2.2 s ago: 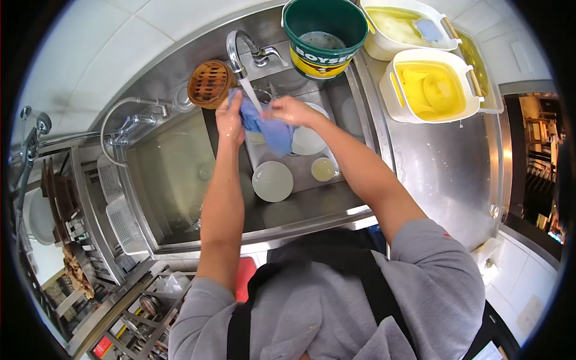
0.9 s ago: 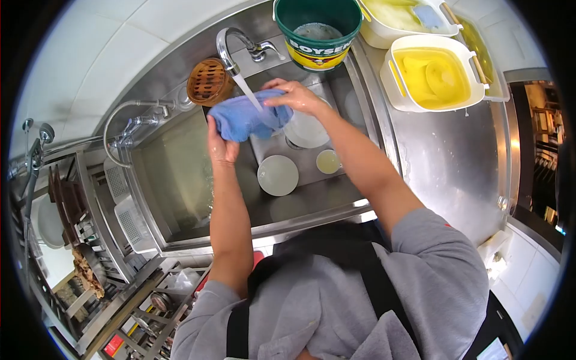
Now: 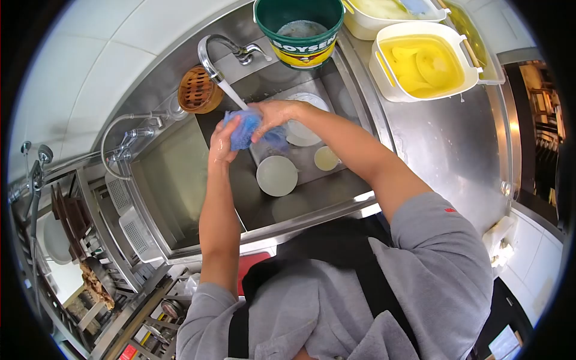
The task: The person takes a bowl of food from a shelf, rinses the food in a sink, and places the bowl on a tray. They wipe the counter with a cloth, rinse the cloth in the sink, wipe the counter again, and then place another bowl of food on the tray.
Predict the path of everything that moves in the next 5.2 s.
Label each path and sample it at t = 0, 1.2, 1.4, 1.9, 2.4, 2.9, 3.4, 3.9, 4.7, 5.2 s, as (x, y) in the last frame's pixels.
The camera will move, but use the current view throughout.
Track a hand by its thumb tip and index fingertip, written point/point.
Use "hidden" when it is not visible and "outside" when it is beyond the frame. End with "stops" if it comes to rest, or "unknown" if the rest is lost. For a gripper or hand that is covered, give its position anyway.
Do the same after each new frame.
blue-purple cleaning cloth: (248, 130) (265, 110) (241, 115) (248, 126) (252, 121) (260, 111) (253, 115) (250, 132) hidden hidden
left hand: (234, 116)/(241, 112) (256, 98)/(254, 106) (222, 108)/(230, 105) (274, 135)/(269, 118) (234, 104)/(246, 99) (251, 100)/(257, 97) (257, 108)/(259, 103) (257, 130)/(260, 124) (296, 176)/(294, 174) (291, 192)/(286, 190)
right hand: (252, 135)/(249, 119) (255, 97)/(256, 105) (260, 127)/(258, 115) (239, 119)/(229, 112) (238, 109)/(248, 106) (264, 50)/(260, 50) (272, 49)/(269, 49) (266, 105)/(251, 84) (304, 183)/(298, 175) (292, 185)/(286, 178)

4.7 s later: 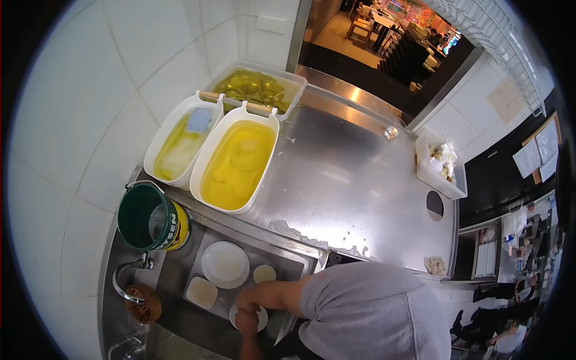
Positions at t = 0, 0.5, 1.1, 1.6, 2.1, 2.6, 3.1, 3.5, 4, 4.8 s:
blue-purple cleaning cloth: hidden hidden hidden (232, 335) outside outside outside outside outside hidden
left hand: (254, 306)/(252, 306) (256, 322)/(251, 324) (241, 304)/(239, 304) (233, 336)/(219, 328) outside outside outside outside outside/(467, 359) unknown
right hand: (261, 307)/(253, 305) (248, 319)/(238, 319) (241, 306)/(241, 304) (239, 342)/(234, 333) outside outside outside outside outside unknown

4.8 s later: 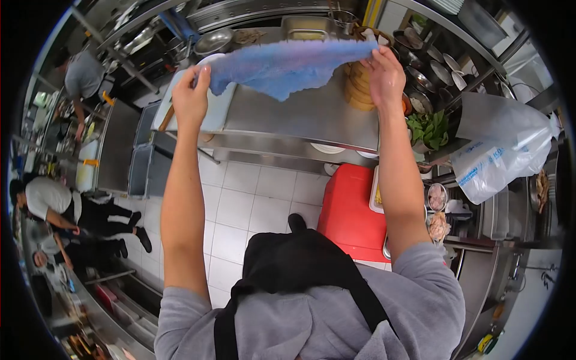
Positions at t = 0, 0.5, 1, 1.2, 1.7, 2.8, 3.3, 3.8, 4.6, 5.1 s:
blue-purple cleaning cloth: (286, 67) (284, 115) (283, 101) (278, 103) (266, 97) (251, 102) (342, 124) (355, 134) (250, 106) (249, 106)
left hand: (206, 66)/(207, 71) (241, 138)/(241, 139) (241, 76)/(240, 70) (224, 99)/(225, 95) (198, 108)/(198, 107) (213, 224)/(216, 226) (198, 182)/(201, 184) (192, 201)/(197, 203) (217, 181)/(218, 182) (234, 193)/(234, 196)
right hand: (377, 48)/(372, 44) (339, 142)/(336, 140) (317, 103)/(329, 103) (297, 87)/(305, 86) (250, 97)/(255, 80) (246, 99)/(245, 86) (333, 111)/(346, 105) (345, 124)/(355, 113) (254, 117)/(255, 105) (302, 138)/(301, 135)

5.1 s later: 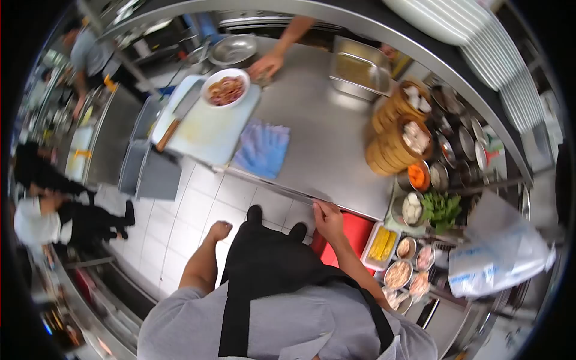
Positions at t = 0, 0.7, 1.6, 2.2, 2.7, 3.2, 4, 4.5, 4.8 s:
light blue towel: (205, 23) (205, 23) (206, 27) outside outside outside outside (121, 27) (121, 27)
left hand: (229, 226)/(229, 227) (181, 247)/(185, 250) (128, 143)/(132, 140) (122, 105)/(126, 102) (120, 35)/(124, 29) (122, 24)/(126, 19) (164, 13)/(170, 15) outside outside
right hand: (314, 205)/(314, 200) (213, 178)/(213, 174) (179, 25)/(187, 18) outside outside outside unknown

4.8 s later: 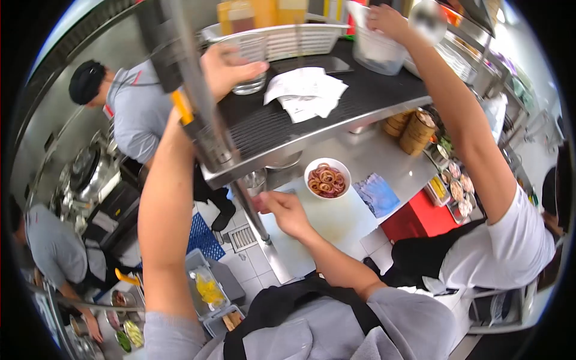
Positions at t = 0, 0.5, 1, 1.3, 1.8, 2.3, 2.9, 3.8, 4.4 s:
clear drinking glass: (245, 65) (98, 204) outside outside hidden hidden (159, 121) hidden hidden
left hand: (258, 65)/(232, 48) (127, 203)/(90, 175) outside/(81, 355) unknown
right hand: (262, 193)/(251, 198) (233, 200)/(240, 204) (232, 195)/(242, 207) (231, 194)/(241, 207) (234, 193)/(243, 206) (236, 194)/(243, 204) (280, 230)/(279, 218) (423, 249)/(422, 249) (439, 203)/(438, 203)

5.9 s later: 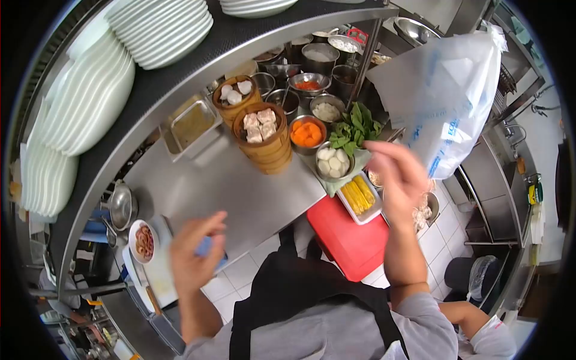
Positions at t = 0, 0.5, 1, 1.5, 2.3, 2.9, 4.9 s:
steel bowl of shredded carrots: hidden hidden (282, 75) (269, 67) (330, 71) (269, 220) (220, 231)
white bowl of onion rings and meat: (143, 241) (143, 241) (143, 241) (143, 241) (143, 241) (142, 243) (147, 225)
left hand: (222, 246)/(220, 224) (227, 243)/(226, 229) (220, 234)/(221, 222) (215, 239)/(217, 226) (213, 240)/(192, 235) (147, 248)/(148, 246) unknown
right hand: (383, 154)/(380, 144) (295, 56)/(293, 67) (294, 68)/(298, 65) (284, 63)/(289, 60) (337, 86)/(339, 83) (282, 224)/(280, 212) unknown

